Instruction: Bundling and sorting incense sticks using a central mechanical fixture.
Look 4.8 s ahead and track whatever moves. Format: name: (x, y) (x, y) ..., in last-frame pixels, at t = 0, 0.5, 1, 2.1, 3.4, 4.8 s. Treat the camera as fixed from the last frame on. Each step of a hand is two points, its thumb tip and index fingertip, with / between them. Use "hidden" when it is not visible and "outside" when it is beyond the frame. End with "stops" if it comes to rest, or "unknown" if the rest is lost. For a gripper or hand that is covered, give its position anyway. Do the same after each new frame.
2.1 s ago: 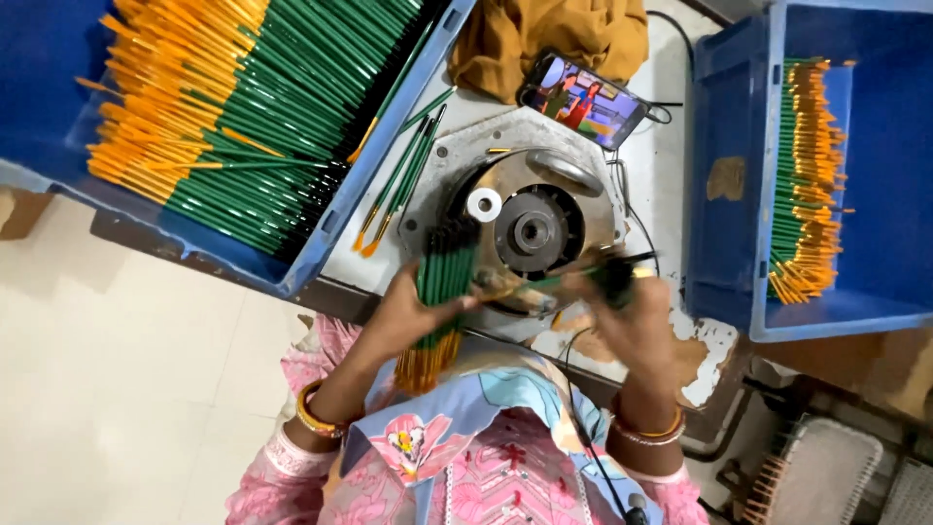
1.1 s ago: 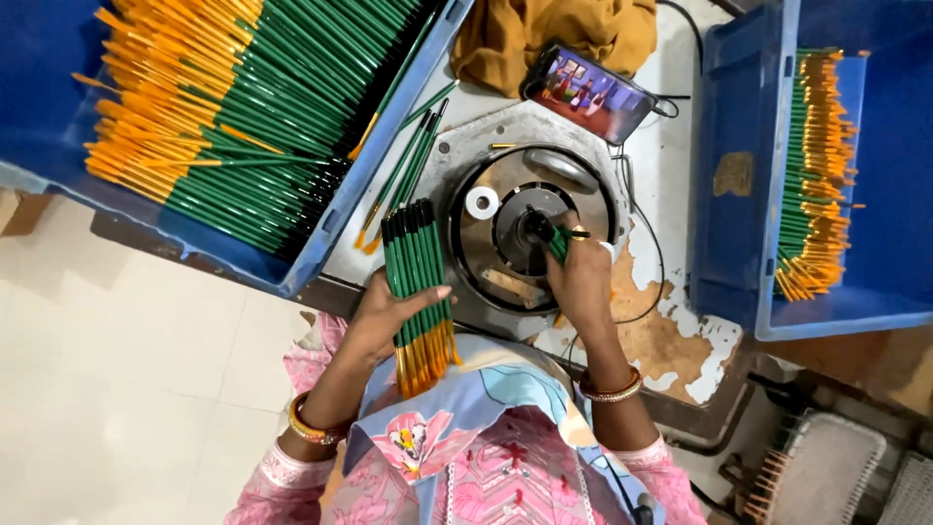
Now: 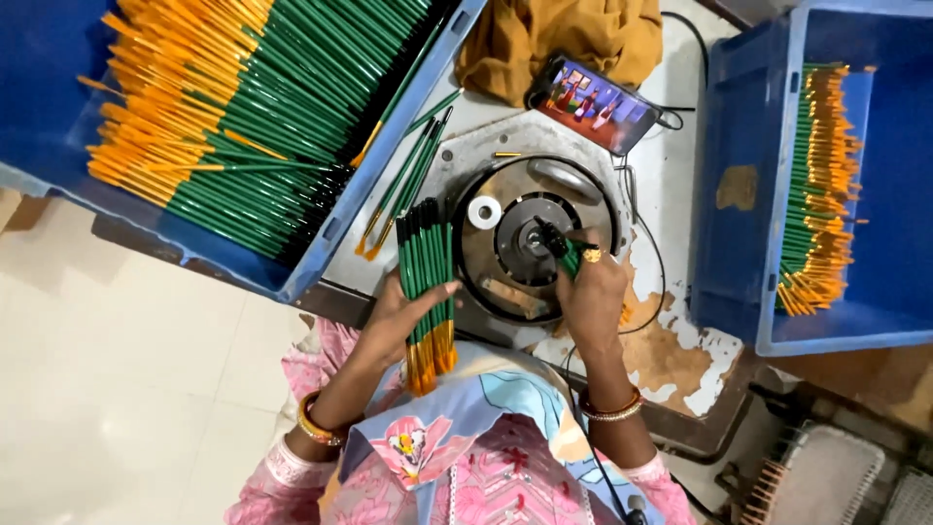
bundle of green paintbrushes: (427, 293) (439, 302) (430, 294) (455, 295) stops
small bunch of green paintbrushes: (563, 249) (608, 284) (629, 274) (590, 278) (551, 283) (565, 270)
left hand: (452, 284)/(449, 270) (467, 316)/(465, 300) (452, 291)/(447, 272) (478, 306)/(480, 284) (489, 330)/(484, 281) (479, 317)/(473, 282)
right hand: (564, 258)/(569, 236) (551, 268)/(565, 246) (601, 264)/(616, 251) (556, 257)/(559, 264) (551, 248)/(537, 228) (567, 233)/(557, 233)

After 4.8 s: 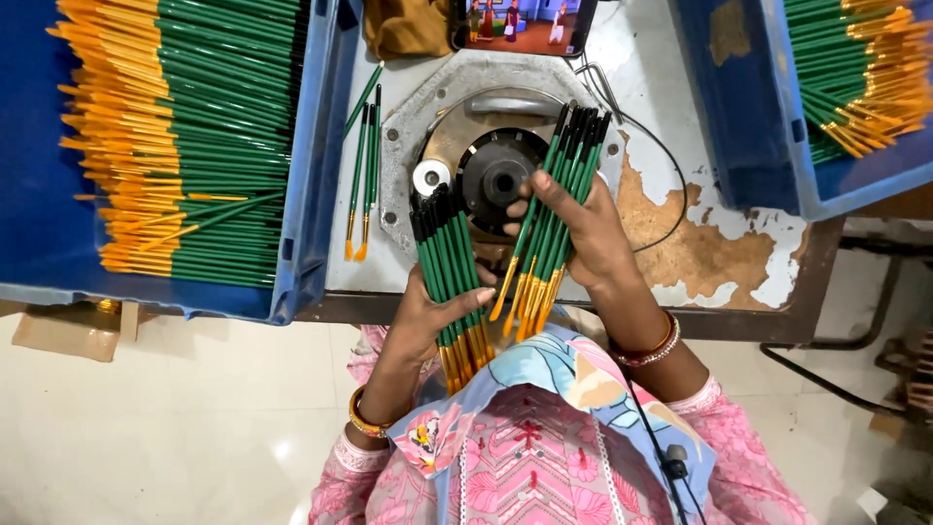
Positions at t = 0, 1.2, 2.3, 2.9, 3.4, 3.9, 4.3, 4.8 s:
bundle of green paintbrushes: (450, 286) (393, 289) (390, 288) (389, 285) (391, 286) (391, 284) (391, 282) (400, 295)
small bunch of green paintbrushes: (553, 222) (822, 99) (862, 60) hidden hidden hidden hidden hidden
left hand: (484, 295)/(471, 261) (393, 272)/(398, 257) (390, 281)/(399, 258) (391, 279)/(399, 256) (392, 279)/(400, 256) (392, 278)/(400, 255) (391, 276)/(400, 255) (423, 290)/(417, 252)
right hand: (538, 183)/(534, 185) (775, 138)/(818, 106) (826, 104)/(840, 49) (839, 125)/(821, 100) (841, 118)/(822, 103) (840, 118)/(822, 104) (839, 120)/(828, 96) (830, 132)/(813, 108)

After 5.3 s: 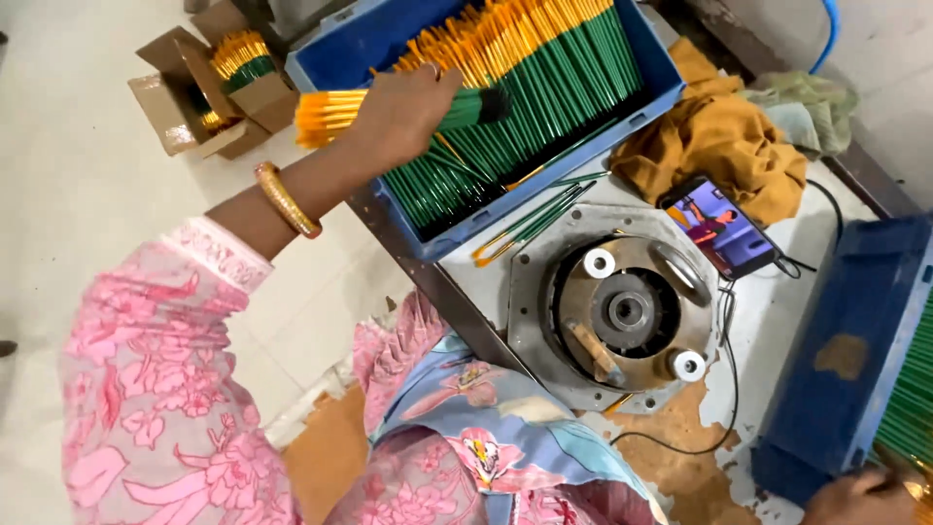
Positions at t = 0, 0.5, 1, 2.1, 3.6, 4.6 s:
bundle of green paintbrushes: (404, 112) (462, 109) (496, 78) (497, 99) (440, 205) (520, 343)
small bunch of green paintbrushes: hidden hidden hidden hidden (558, 176) (695, 347)
left hand: (443, 128)/(453, 89) (481, 124)/(527, 106) (513, 95)/(557, 87) (505, 129)/(514, 74) (430, 147)/(439, 123) (549, 340)/(544, 323)
right hand: (874, 487)/(874, 463) (891, 484)/(887, 464) (882, 477)/(877, 453) (866, 470)/(867, 459) (566, 234)/(579, 195) (711, 354)/(708, 356)

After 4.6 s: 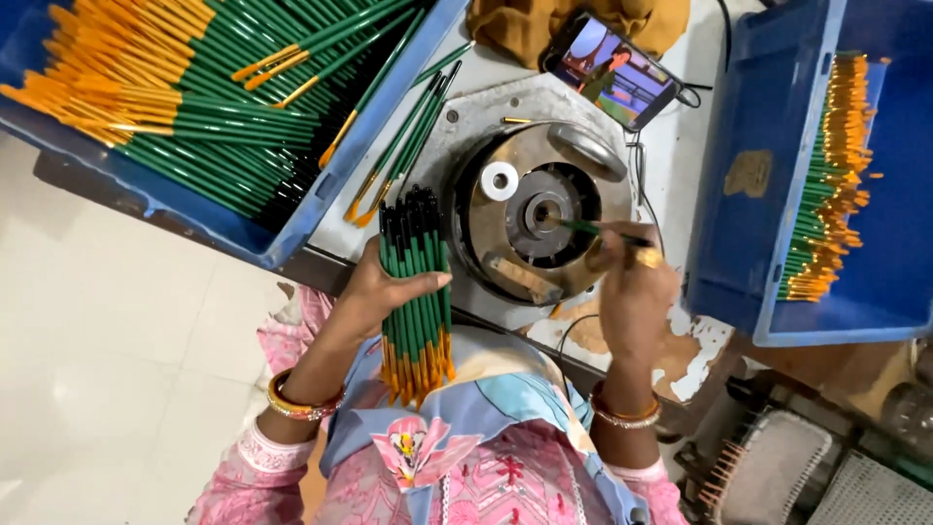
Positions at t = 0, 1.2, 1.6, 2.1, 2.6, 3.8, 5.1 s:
bundle of green paintbrushes: (415, 296) (455, 293) (397, 297) stops
small bunch of green paintbrushes: (595, 229) (528, 281) (670, 268) (572, 230) (591, 218) (561, 228) (561, 227)
left hand: (445, 280)/(434, 261) (482, 314)/(473, 250) (413, 264)/(415, 243) (431, 272)/(423, 256) (438, 282)/(422, 251) (428, 267)/(420, 250) (429, 273)/(422, 252)
right hand: (612, 232)/(610, 232) (544, 277)/(552, 261) (675, 257)/(666, 263) (561, 229)/(572, 227) (575, 219)/(568, 212) (557, 229)/(569, 216) (556, 228)/(566, 216)

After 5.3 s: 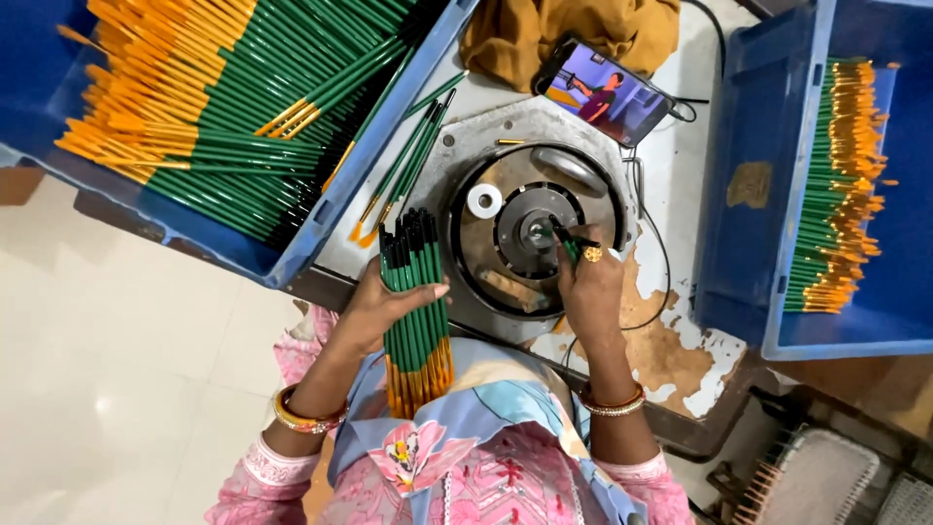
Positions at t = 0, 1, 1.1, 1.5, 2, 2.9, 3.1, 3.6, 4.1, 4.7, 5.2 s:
bundle of green paintbrushes: (415, 312) (411, 309) (410, 303) (419, 304) (436, 299) (423, 307) (426, 308) (413, 316) (412, 311) (454, 306) (415, 309)
small bunch of green paintbrushes: (569, 244) (567, 248) (569, 244) (569, 245) (654, 279) (566, 241) (603, 250) (689, 298) (570, 246) (518, 309) (573, 249)
left hand: (441, 289)/(435, 271) (437, 283)/(429, 260) (434, 282)/(425, 267) (444, 292)/(435, 269) (467, 289)/(459, 259) (449, 291)/(440, 278) (459, 298)/(445, 273) (429, 279)/(432, 263) (436, 281)/(428, 272) (468, 327)/(457, 263) (446, 289)/(439, 272)
right hand: (562, 243)/(573, 229) (564, 252)/(573, 240) (563, 251)/(572, 239) (561, 248)/(570, 231) (609, 269)/(612, 266) (562, 250)/(576, 222) (574, 250)/(580, 236) (640, 258)/(646, 259) (563, 257)/(575, 239) (511, 313)/(523, 286) (578, 262)/(586, 233)

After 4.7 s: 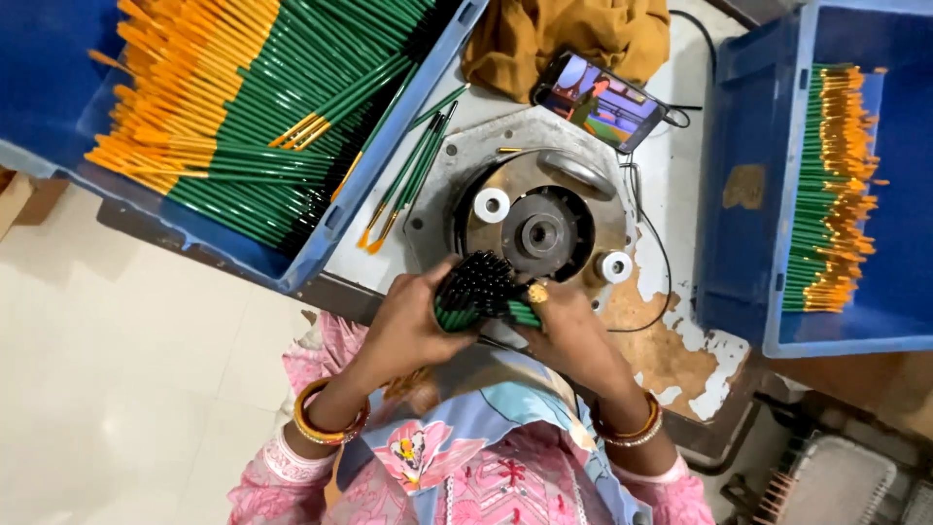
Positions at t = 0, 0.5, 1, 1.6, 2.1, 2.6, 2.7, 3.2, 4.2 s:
bundle of green paintbrushes: (459, 306) (421, 309) (423, 311) (418, 297) (417, 305) (430, 306) (434, 312) (423, 309) (456, 298)
small bunch of green paintbrushes: (522, 309) (576, 252) (571, 245) (686, 261) (568, 245) (593, 240) (616, 285) (650, 281) (522, 302)
left hand: (473, 327)/(462, 264) (451, 290)/(445, 274) (446, 295)/(440, 282) (452, 290)/(439, 269) (435, 282)/(429, 270) (452, 297)/(439, 270) (467, 307)/(452, 268) (436, 272)/(437, 262) (475, 323)/(464, 264)
right hand: (515, 313)/(527, 286) (581, 265)/(589, 236) (569, 256)/(577, 231) (626, 257)/(638, 255) (568, 257)/(575, 235) (571, 256)/(582, 234) (555, 276)/(569, 252) (612, 258)/(630, 250) (529, 304)/(535, 275)

